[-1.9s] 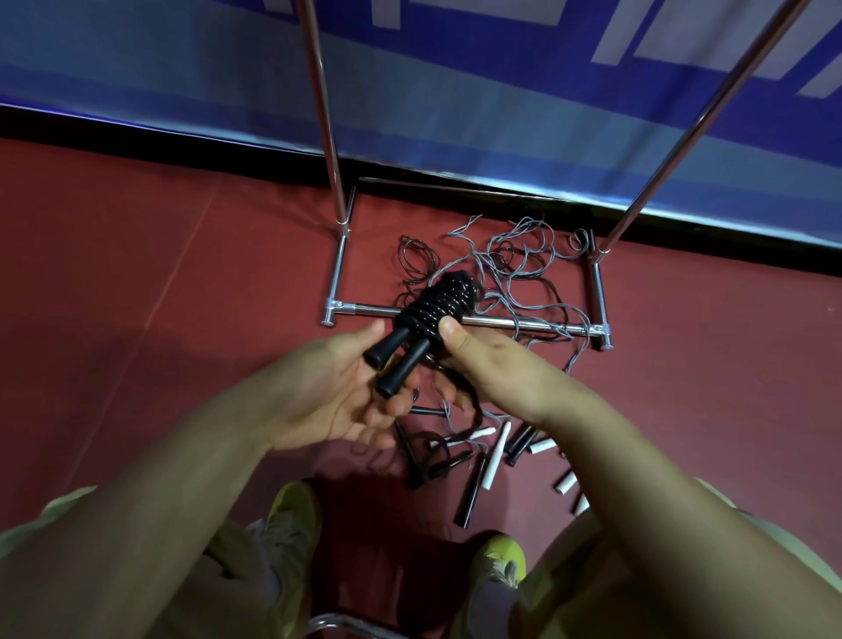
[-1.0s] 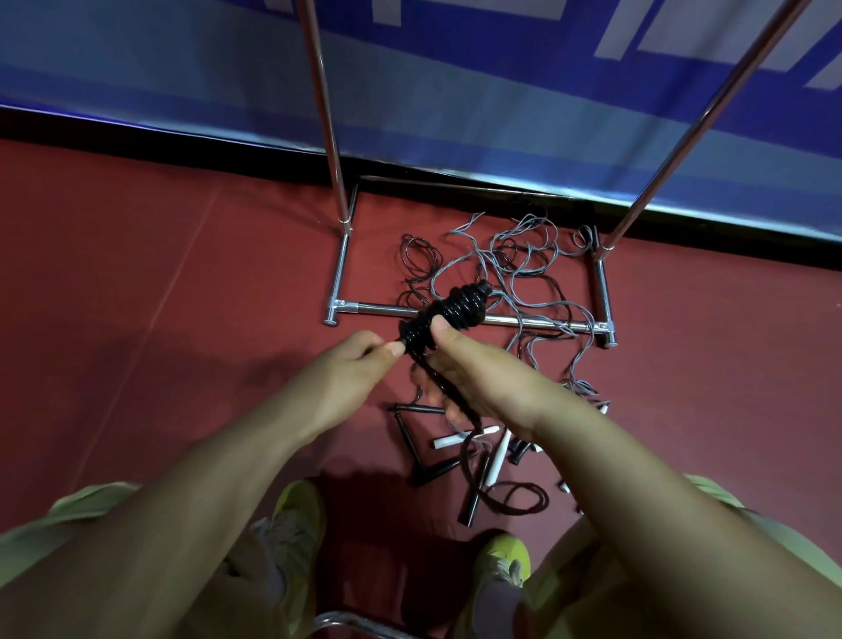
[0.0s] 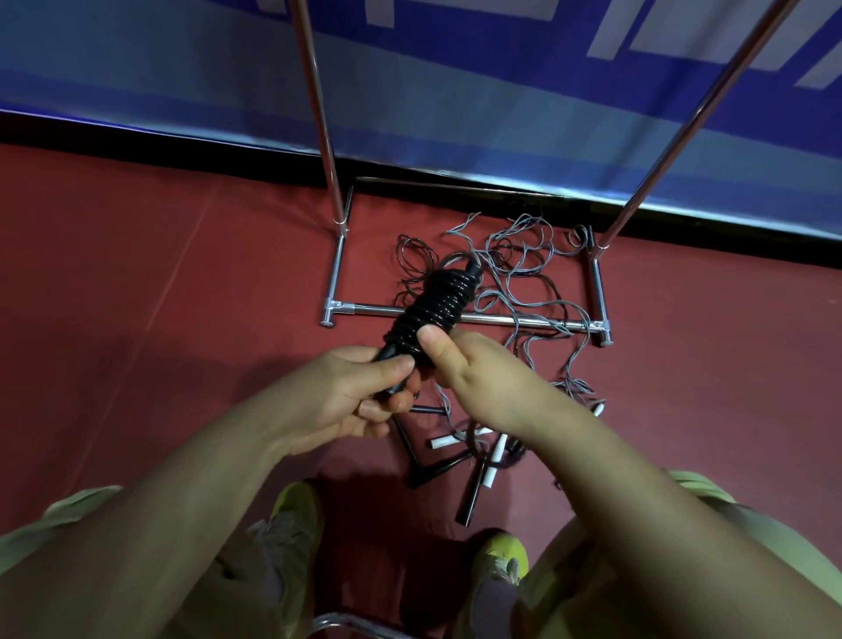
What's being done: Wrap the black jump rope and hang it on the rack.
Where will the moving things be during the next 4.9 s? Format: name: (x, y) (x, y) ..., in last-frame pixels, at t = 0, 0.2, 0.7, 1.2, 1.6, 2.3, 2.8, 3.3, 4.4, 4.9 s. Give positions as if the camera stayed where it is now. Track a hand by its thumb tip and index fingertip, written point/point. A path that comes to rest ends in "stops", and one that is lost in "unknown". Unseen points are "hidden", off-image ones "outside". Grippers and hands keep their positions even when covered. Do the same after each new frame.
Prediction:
black jump rope: (429, 316) (424, 320) (406, 324) (418, 327) (412, 340) (405, 340) (401, 330) (407, 331) (416, 341) (412, 342)
left hand: (419, 361)/(418, 383) (421, 360)/(408, 391) (389, 355)/(372, 376) (397, 323)/(399, 357) (400, 363)/(399, 357) (411, 380)/(387, 339) (366, 305)/(400, 382) (409, 315)/(395, 372) (410, 332)/(430, 396) (418, 323)/(416, 395)
right hand: (416, 323)/(422, 372) (415, 330)/(445, 390) (411, 324)/(412, 392) (416, 317)/(413, 369) (409, 343)/(420, 387) (413, 324)/(422, 371) (420, 330)/(410, 357) (412, 332)/(435, 390) (429, 324)/(436, 358) (419, 325)/(433, 378)

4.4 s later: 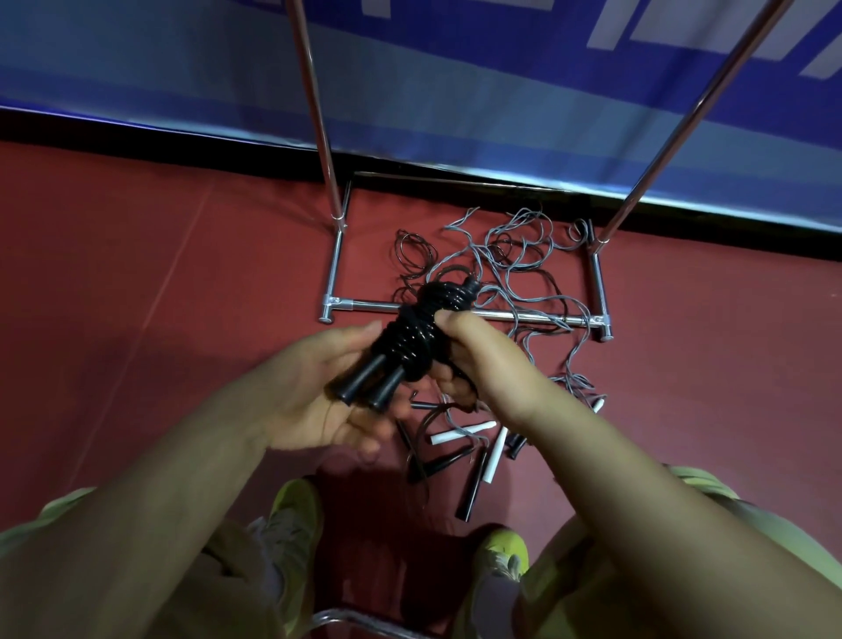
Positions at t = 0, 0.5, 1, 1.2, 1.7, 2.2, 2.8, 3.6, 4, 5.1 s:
black jump rope: (413, 337) (409, 338) (403, 335) (409, 325) (401, 341) (395, 350) (396, 339) (402, 348) stops
left hand: (407, 328)/(428, 393) (415, 319)/(414, 392) (383, 325)/(402, 380) (400, 323)/(396, 362) (409, 368)/(380, 355) (388, 326)/(399, 388) (407, 357)/(383, 355) (407, 369)/(406, 364) (413, 373)/(404, 355) (414, 368)/(397, 384)
right hand: (427, 320)/(434, 354) (417, 321)/(432, 375) (416, 328)/(430, 387) (421, 312)/(405, 370) (412, 324)/(409, 380) (414, 324)/(407, 374) (415, 323)/(439, 383) (415, 337)/(410, 372) (419, 339)/(420, 373) (418, 324)/(438, 382)

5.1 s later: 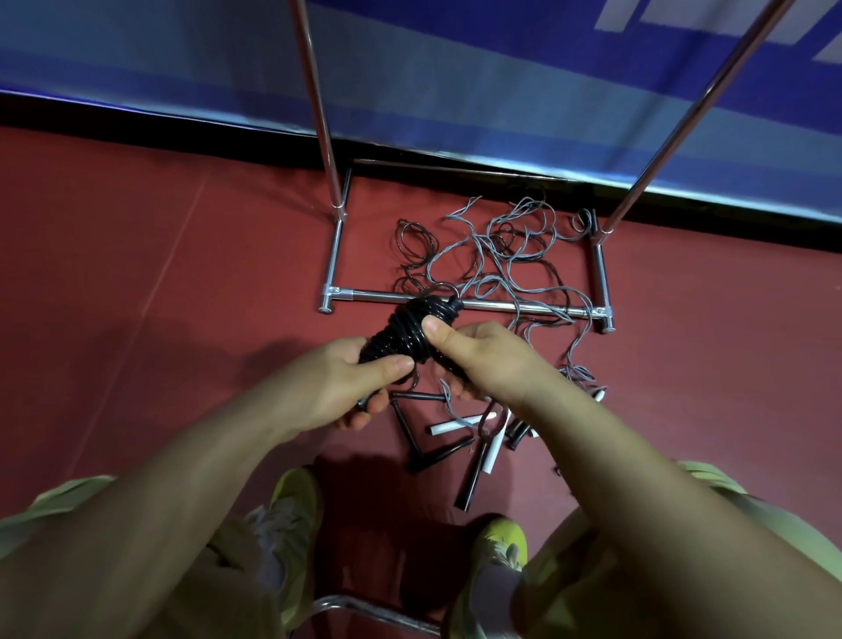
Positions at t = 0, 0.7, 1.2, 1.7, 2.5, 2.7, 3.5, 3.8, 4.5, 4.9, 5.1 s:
black jump rope: (404, 339) (401, 343) (401, 332) (406, 338) (385, 334) (396, 336) (383, 346) (343, 326) (384, 342) (399, 363) (385, 346)
left hand: (415, 359)/(398, 375) (384, 343)/(391, 364) (405, 359)/(398, 345) (391, 347)/(396, 356) (406, 384)/(394, 333) (405, 306)/(408, 313) (384, 366)/(404, 336) (351, 316)/(377, 306) (403, 363)/(404, 338) (418, 399)/(426, 348) (402, 380)/(409, 332)
right hand: (419, 314)/(439, 373) (413, 328)/(399, 366) (416, 317)/(416, 352) (423, 333)/(430, 360) (414, 330)/(428, 367) (424, 319)/(435, 361) (418, 333)/(397, 370) (447, 315)/(441, 331) (437, 316)/(425, 307) (440, 298)/(453, 295) (438, 309)/(449, 316)

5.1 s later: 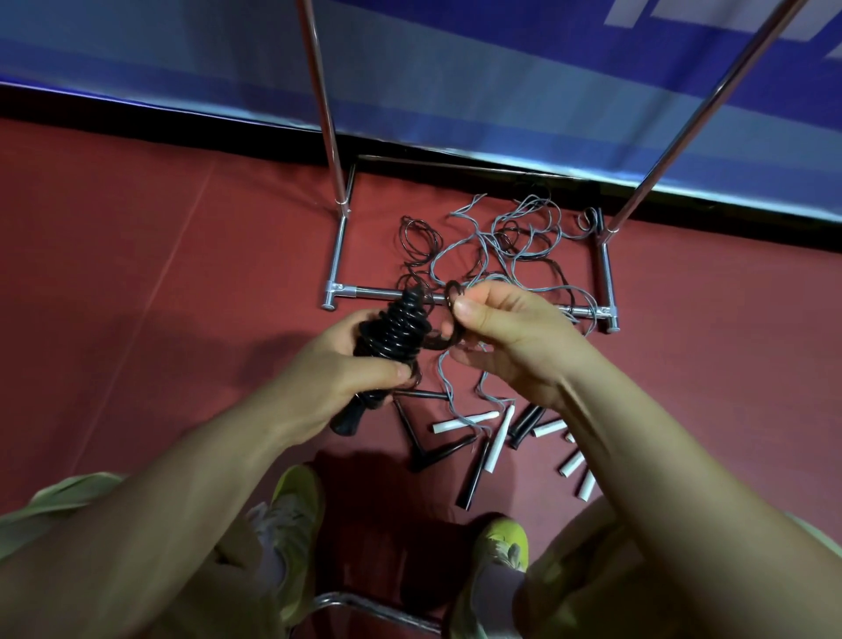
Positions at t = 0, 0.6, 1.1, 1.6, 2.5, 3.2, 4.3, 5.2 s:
black jump rope: (389, 345) (401, 382) (391, 377) (390, 352) hidden hidden hidden hidden
black jump rope: (413, 394) (413, 394) (413, 394) (413, 394) (413, 394) (413, 394) (413, 394) (400, 380)
left hand: (407, 379)/(414, 330) (397, 419)/(415, 375) (389, 383)/(426, 368) (404, 341)/(416, 337) unknown
right hand: (443, 308)/(454, 315) (447, 350)/(433, 357) (450, 310)/(449, 331) (483, 267)/(445, 314) unknown

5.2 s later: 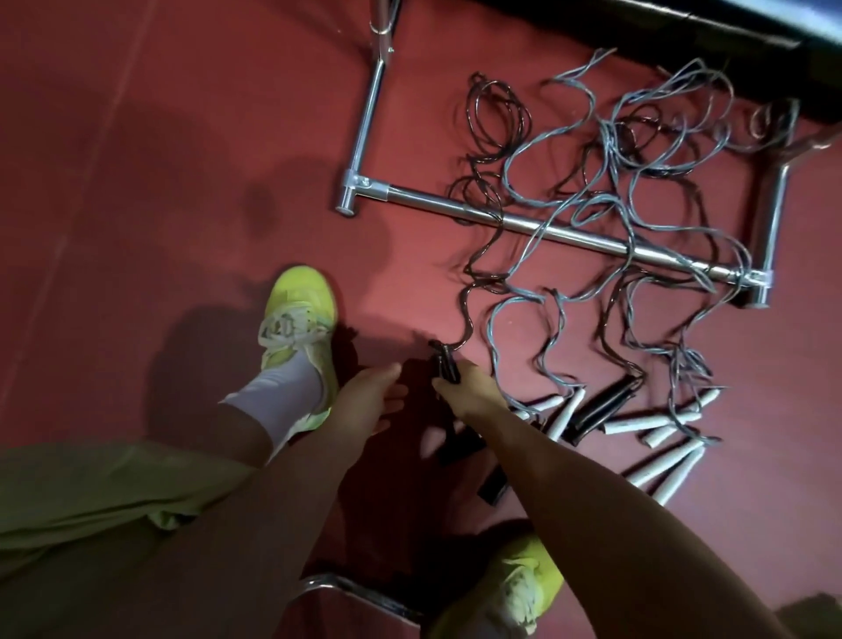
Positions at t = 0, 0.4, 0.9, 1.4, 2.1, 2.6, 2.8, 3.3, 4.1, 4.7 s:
black jump rope: (447, 369) (534, 463) hidden hidden hidden hidden hidden hidden hidden hidden
left hand: (398, 365)/(403, 372) (413, 341)/(436, 383) outside unknown
right hand: (437, 379)/(442, 374) (485, 338)/(469, 349) (784, 431)/(590, 465) unknown

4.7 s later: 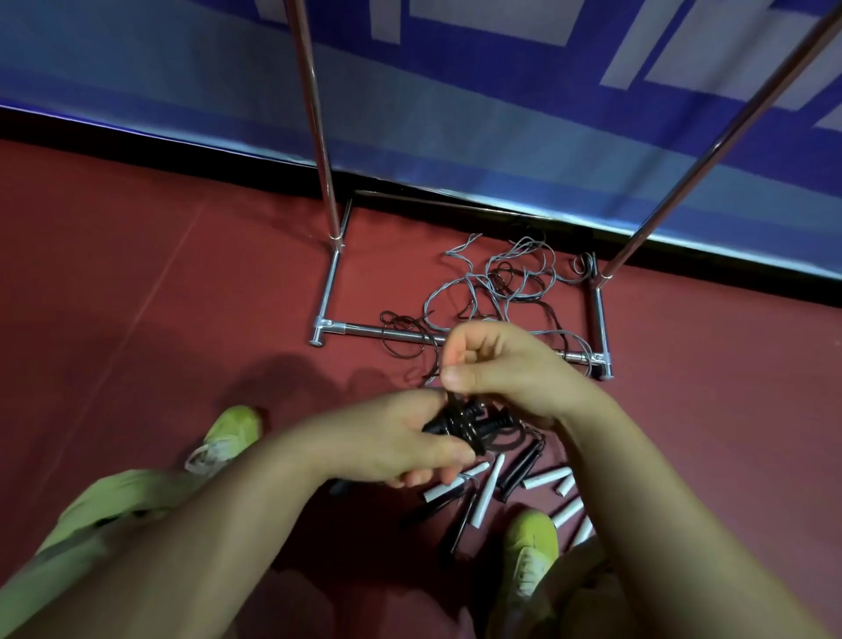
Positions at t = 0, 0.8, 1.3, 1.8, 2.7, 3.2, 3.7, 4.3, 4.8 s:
black jump rope: (454, 426) (414, 342) (406, 352) (412, 341) (415, 355) (411, 350) (413, 356) (412, 357) (421, 344)
left hand: (470, 450)/(459, 447) (411, 338)/(421, 386) (417, 360)/(366, 379) (386, 310)/(421, 386) (409, 360)/(382, 368) (385, 319)/(432, 398) (399, 329)/(412, 395) (394, 341)/(397, 392) (396, 342)/(388, 380)
right hand: (434, 382)/(450, 374) (452, 317)/(457, 349) (419, 330)/(409, 374) (435, 325)/(416, 341) (430, 322)/(424, 386) (445, 323)/(432, 350) (446, 313)/(412, 357) (432, 315)/(406, 381) (440, 323)/(459, 386)

